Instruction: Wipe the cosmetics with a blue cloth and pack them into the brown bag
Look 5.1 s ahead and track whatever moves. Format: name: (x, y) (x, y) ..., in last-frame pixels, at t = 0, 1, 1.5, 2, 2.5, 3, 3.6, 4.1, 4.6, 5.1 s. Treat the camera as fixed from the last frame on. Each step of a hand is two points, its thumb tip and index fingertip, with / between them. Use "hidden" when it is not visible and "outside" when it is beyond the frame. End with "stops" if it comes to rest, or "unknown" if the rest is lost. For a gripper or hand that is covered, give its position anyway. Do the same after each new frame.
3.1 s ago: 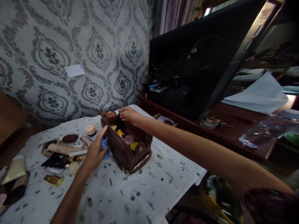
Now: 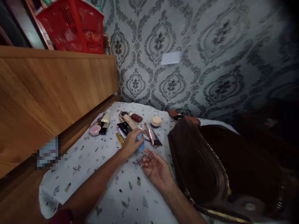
blue cloth: (141, 142) (126, 122) (121, 116) (128, 132) (140, 160) (152, 151) (145, 151) (142, 149) (145, 150) (142, 150)
square gold and black compact: (123, 115) (125, 111) (125, 109) (134, 126) (150, 154) (151, 161) (147, 160) (146, 158) (151, 160) (150, 156)
right hand: (151, 152)/(145, 151) (152, 153)/(147, 149) (152, 153)/(147, 150) (152, 155)/(147, 147) (150, 155)/(148, 149) (147, 165)/(147, 161) (145, 165)/(146, 162) (146, 164)/(147, 153) (153, 157)/(152, 156) (153, 158)/(154, 156)

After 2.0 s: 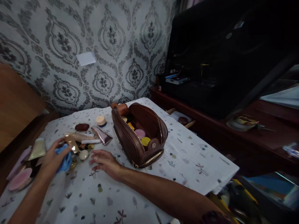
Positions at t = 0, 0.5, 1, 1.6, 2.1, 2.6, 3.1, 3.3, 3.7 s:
blue cloth: (71, 150) (89, 170) (91, 155) (88, 159) (86, 159) (89, 157) (88, 159) (88, 156) (93, 157)
square gold and black compact: (76, 139) (99, 158) (95, 167) (88, 169) (87, 169) (91, 168) (90, 164) (90, 163) (90, 168)
right hand: (94, 158)/(92, 153) (94, 159)/(95, 153) (97, 169)/(98, 164) (95, 170)/(96, 167) (95, 169)/(95, 158) (98, 158)/(101, 156) (98, 159)/(102, 155) (98, 160)/(103, 157) (96, 164)/(98, 159)

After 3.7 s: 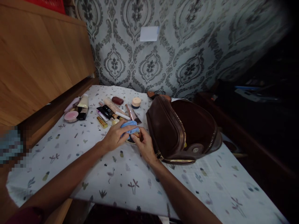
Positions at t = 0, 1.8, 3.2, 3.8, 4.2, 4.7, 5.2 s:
blue cloth: (130, 128) (121, 118) (127, 122) (124, 126) (122, 132) (126, 134) (130, 121)
square gold and black compact: (134, 135) (128, 130) (136, 130) (137, 127) (135, 126) (137, 128) (147, 124)
left hand: (127, 131)/(137, 126) (122, 121)/(123, 121) (128, 126)/(129, 120) (128, 123)/(125, 122) (127, 124)/(126, 124) (133, 127)/(130, 126) (138, 128)/(131, 126)
right hand: (131, 134)/(132, 132) (129, 133)/(133, 125) (129, 138)/(140, 124) (133, 134)/(143, 123) (133, 134)/(143, 118) (135, 132)/(144, 118) (137, 132)/(149, 109)

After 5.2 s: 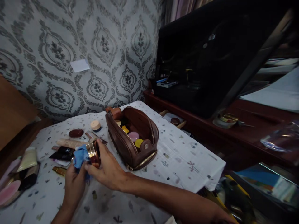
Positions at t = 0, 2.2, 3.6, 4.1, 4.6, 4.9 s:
blue cloth: (80, 157) hidden hidden hidden (121, 119) (114, 115)
left hand: (90, 160)/(87, 160) (124, 124)/(124, 119) (124, 125)/(122, 121) (124, 124)/(123, 120) (124, 117)/(123, 114) (115, 110)/(117, 111)
right hand: (84, 168)/(91, 136) (124, 120)/(127, 119) (123, 123)/(126, 120) (126, 124)/(128, 120) (125, 123)/(128, 119) (130, 122)/(128, 117)

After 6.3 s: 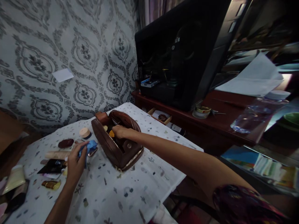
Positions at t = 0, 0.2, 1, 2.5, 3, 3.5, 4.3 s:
blue cloth: (90, 147) (89, 157) (90, 166) (89, 166) stops
left hand: (87, 147)/(89, 143) (85, 159)/(87, 156) (85, 166)/(89, 166) (86, 166)/(89, 165) (86, 166)/(89, 165) (85, 166)/(89, 165) (89, 171)/(92, 165)
right hand: (119, 142)/(115, 138) (115, 133)/(112, 133) (141, 125)/(137, 121) (115, 137)/(113, 135) unknown

